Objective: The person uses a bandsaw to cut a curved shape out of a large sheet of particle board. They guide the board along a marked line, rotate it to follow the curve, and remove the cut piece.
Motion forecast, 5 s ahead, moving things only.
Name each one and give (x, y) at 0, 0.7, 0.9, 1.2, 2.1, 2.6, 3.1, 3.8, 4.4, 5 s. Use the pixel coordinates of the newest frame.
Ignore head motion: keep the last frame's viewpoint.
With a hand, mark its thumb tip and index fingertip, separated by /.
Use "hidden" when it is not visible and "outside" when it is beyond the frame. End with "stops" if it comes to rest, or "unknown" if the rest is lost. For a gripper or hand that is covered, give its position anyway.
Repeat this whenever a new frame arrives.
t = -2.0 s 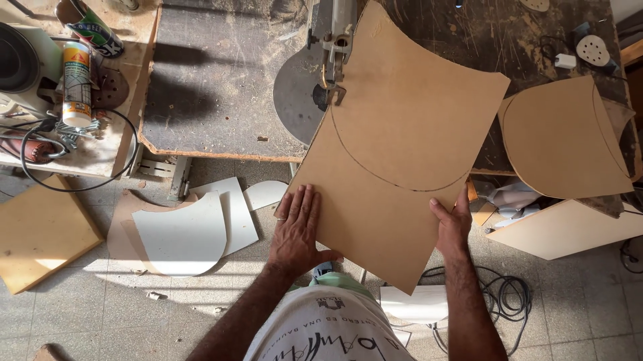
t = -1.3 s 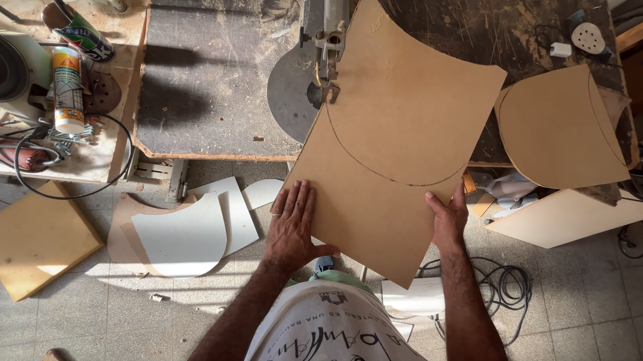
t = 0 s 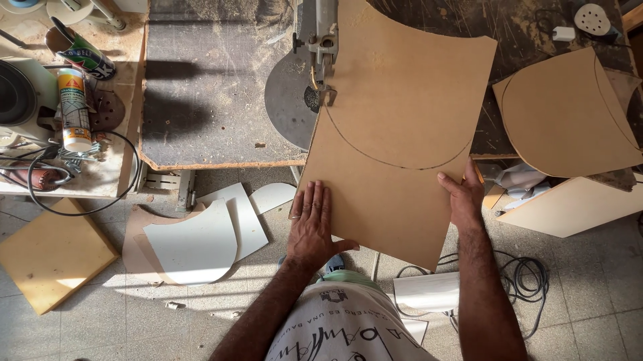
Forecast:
large tan particle board with a marked curve: (394, 126) (394, 123) (393, 123) (393, 123) (389, 126) (388, 126) (385, 129) (379, 134) (376, 134) (381, 124)
left hand: (359, 250)/(328, 188) (359, 247)/(329, 186) (358, 246)/(328, 185) (358, 246)/(328, 184) (313, 217)/(322, 175) (310, 212)/(319, 171) (300, 214)/(312, 167) (282, 204)/(301, 161) (277, 196)/(297, 153) (279, 196)/(300, 149)
right hand: (440, 172)/(467, 148) (439, 170)/(462, 147) (441, 171)/(461, 149) (442, 170)/(461, 149) (434, 177)/(466, 152) (434, 175)/(463, 153) (428, 181)/(460, 162) (411, 192)/(452, 177) (410, 194)/(448, 183) (414, 182)/(452, 170)

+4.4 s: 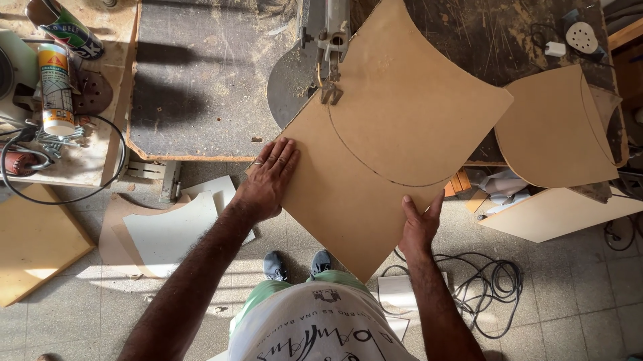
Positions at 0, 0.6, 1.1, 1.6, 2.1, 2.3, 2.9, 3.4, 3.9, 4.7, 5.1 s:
large tan particle board with a marked curve: (379, 136) (384, 127) (385, 124) (382, 123) (381, 120) (381, 119) (381, 113) (381, 112) (380, 113) (370, 116) (365, 119)
left hand: (275, 194)/(299, 151) (277, 193)/(302, 147) (276, 190)/(301, 143) (274, 186)/(299, 138) (272, 179)/(299, 134) (271, 176)/(298, 132) (272, 172)/(298, 128) (270, 168)/(296, 124) (266, 154)/(293, 116) (342, 250)/(328, 190) (322, 248)/(316, 185)
right hand: (407, 198)/(445, 189) (411, 186)/(448, 176) (410, 185)/(446, 175) (406, 184)/(444, 175) (403, 181)/(442, 174) (402, 181)/(441, 173) (403, 176)/(441, 170) (400, 176)/(438, 172) (392, 178)/(433, 178) (419, 170)/(443, 176) (427, 161)/(438, 159)

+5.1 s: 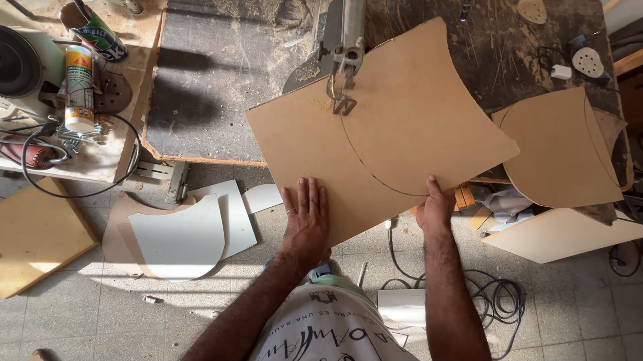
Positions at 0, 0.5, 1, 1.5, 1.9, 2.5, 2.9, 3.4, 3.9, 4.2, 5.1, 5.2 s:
large tan particle board with a marked curve: (374, 131) (374, 129) (374, 126) (376, 121) (376, 121) (374, 118) (370, 121) (371, 126) (368, 121) (369, 121) (367, 113) (368, 112)
left hand: (326, 256)/(323, 193) (321, 251)/(320, 188) (320, 247)/(319, 184) (330, 246)/(326, 184) (327, 242)/(324, 180) (319, 237)/(319, 174) (304, 229)/(310, 166) (285, 219)/(301, 156) (275, 209)/(296, 151) (307, 212)/(307, 155) (335, 210)/(311, 154) (337, 211)/(312, 154)
right hand: (432, 175)/(443, 173) (429, 173)/(439, 173) (427, 173)/(438, 175) (429, 162)/(440, 165) (428, 162)/(440, 165) (425, 164)/(435, 167) (419, 168)/(428, 173) (408, 179)/(416, 187) (400, 186)/(404, 190) (398, 186)/(400, 189) (452, 175)/(456, 177) (453, 171)/(456, 174)

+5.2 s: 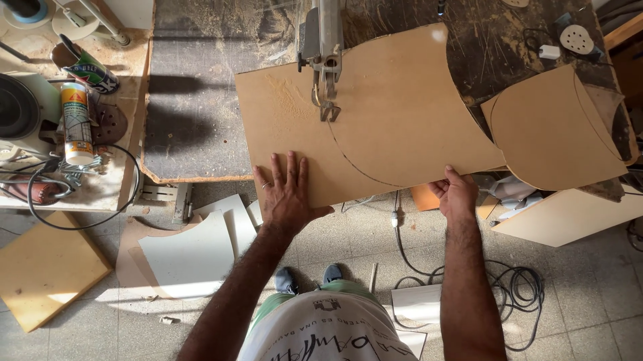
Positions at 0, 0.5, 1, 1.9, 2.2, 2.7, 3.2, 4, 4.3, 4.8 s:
large tan particle board with a marked curve: (356, 113) (355, 110) (354, 110) (353, 108) (352, 107) (352, 105) (352, 104) (352, 102) stops
left hand: (334, 214)/(304, 160) (335, 209)/(304, 157) (330, 208)/(302, 153) (323, 201)/(298, 146) (320, 199)/(297, 142) (317, 191)/(295, 137) (313, 186)/(294, 132) (307, 175)/(292, 121) (304, 171)/(291, 117) (306, 167)/(292, 116)
right hand: (448, 162)/(452, 165) (447, 158)/(450, 163) (445, 160)/(447, 164) (441, 160)/(441, 166) (439, 164)/(437, 170) (437, 164)/(435, 170) (434, 164)/(432, 172) (428, 167)/(423, 177) (435, 175)/(464, 155) (432, 187)/(454, 146)

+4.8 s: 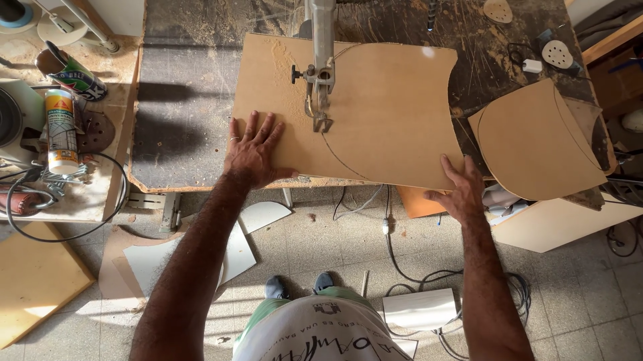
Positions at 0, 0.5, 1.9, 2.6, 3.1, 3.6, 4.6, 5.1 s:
large tan particle board with a marked curve: (347, 109) (344, 107) (345, 106) (351, 104) (356, 105) (357, 106) (352, 96) (350, 95)
left hand: (299, 177)/(284, 126) (299, 169)/(296, 149) (300, 157)/(295, 135) (293, 148)/(294, 125) (290, 142)/(293, 120) (291, 136)/(294, 113) (288, 135)/(290, 113) (289, 133)/(289, 110)
right hand: (423, 196)/(443, 156) (421, 189)/(442, 154) (416, 191)/(439, 158) (409, 211)/(431, 177) (405, 213)/(427, 182) (400, 214)/(424, 185) (408, 199)/(430, 169) (407, 192)/(428, 162)

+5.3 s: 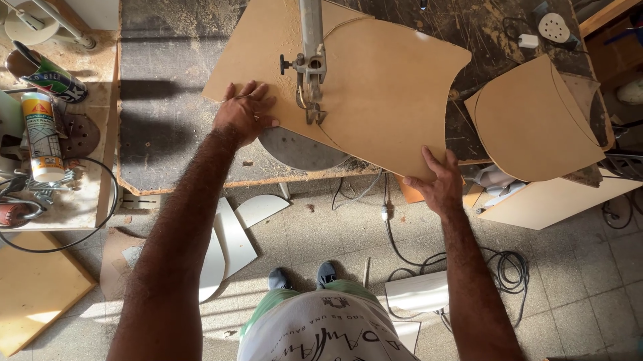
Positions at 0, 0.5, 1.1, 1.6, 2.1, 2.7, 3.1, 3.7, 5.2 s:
large tan particle board with a marked curve: (343, 81) (344, 83) (352, 84) (356, 86) (358, 86) (360, 82) (359, 79) (361, 77) (353, 66)
left hand: (280, 123)/(278, 99) (279, 115)/(280, 92) (274, 105)/(281, 85) (273, 99)/(282, 78) (273, 94)/(281, 74) (271, 87)/(281, 67) (270, 85)/(278, 68) (281, 88)/(278, 72) (278, 81)/(268, 63)
right hand: (404, 179)/(424, 148) (396, 186)/(419, 157) (391, 199)/(412, 168) (382, 204)/(406, 175) (374, 205)/(401, 178) (369, 201)/(399, 176) (368, 196)/(400, 173) (364, 197)/(396, 173) (367, 182)/(398, 157)

